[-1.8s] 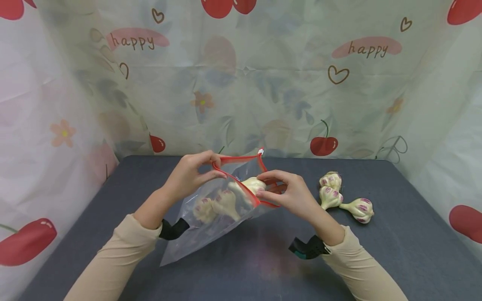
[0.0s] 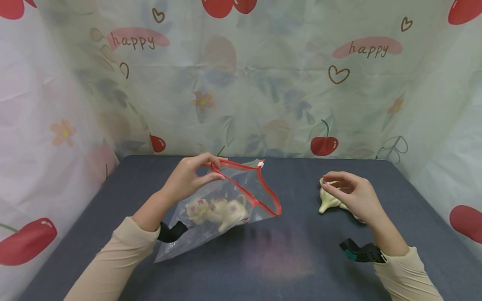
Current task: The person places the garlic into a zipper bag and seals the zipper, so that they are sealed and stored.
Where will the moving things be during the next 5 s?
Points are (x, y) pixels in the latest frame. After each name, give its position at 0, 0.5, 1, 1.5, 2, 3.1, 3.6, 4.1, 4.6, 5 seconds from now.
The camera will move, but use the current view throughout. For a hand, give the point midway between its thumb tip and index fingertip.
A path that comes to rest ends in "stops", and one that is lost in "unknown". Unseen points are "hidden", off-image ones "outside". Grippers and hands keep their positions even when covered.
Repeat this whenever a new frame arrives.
garlic bulb: (362, 209) (362, 209) (362, 209) (362, 209) (360, 210) (362, 206) (360, 198) (353, 190) (343, 185) (335, 183)
right hand: (321, 181) (336, 182) (349, 185) (354, 194) (355, 199) (358, 196) (357, 189) (353, 183) (344, 180) (336, 179)

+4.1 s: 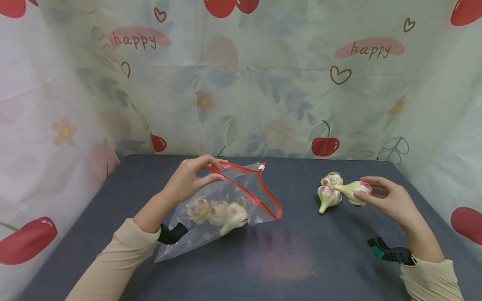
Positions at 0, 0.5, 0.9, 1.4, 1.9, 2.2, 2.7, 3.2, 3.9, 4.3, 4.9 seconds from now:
garlic bulb: (357, 192) (347, 187) (338, 186) (328, 184) (317, 183) (309, 183) (297, 185) (279, 188) (263, 191) (257, 190) (252, 189)
right hand: (354, 184) (345, 181) (338, 180) (328, 178) (317, 176) (309, 177) (298, 177) (281, 181) (265, 184) (260, 183) (254, 186)

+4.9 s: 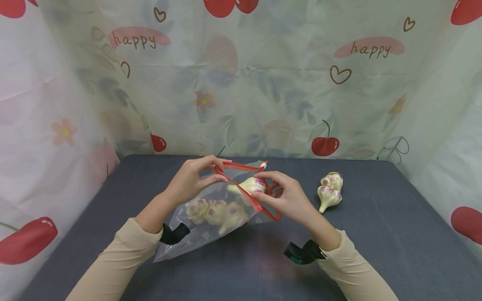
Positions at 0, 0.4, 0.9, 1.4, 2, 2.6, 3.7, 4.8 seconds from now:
garlic bulb: (252, 189) (254, 209) stops
right hand: (254, 186) (252, 188) (271, 184) (298, 180) (325, 177) (329, 185) stops

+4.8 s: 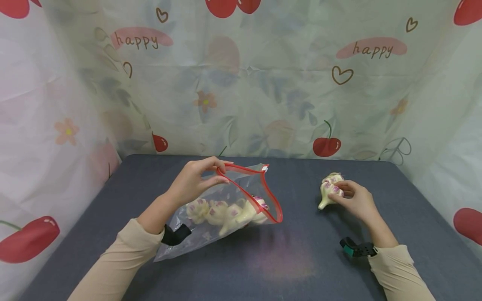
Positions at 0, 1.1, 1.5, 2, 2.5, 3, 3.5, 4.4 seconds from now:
garlic bulb: (331, 191) (325, 182) (322, 180) (314, 180) (302, 180) (292, 181) (281, 185) (264, 189)
right hand: (329, 187) (325, 179) (322, 178) (315, 178) (305, 179) (294, 180) (283, 185) (267, 189)

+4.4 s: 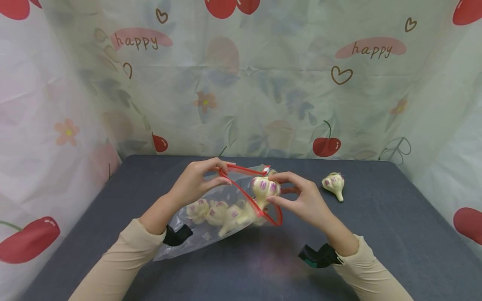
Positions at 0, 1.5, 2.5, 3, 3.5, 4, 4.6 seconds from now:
garlic bulb: (264, 189) (223, 199) stops
right hand: (267, 189) (252, 192) (290, 181) (313, 174) (330, 170) (331, 172) (330, 175)

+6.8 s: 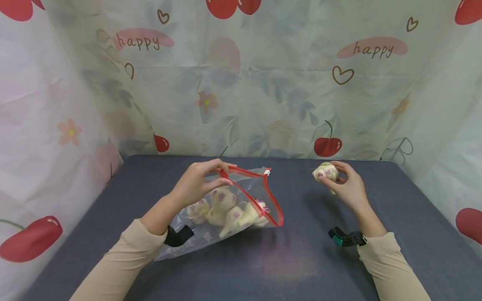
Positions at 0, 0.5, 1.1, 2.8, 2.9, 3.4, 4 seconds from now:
garlic bulb: (326, 174) (322, 174) (311, 176) (271, 192) (269, 193) (262, 194) (255, 196)
right hand: (322, 168) (318, 169) (308, 172) (271, 189) (269, 190) (261, 192) (254, 193)

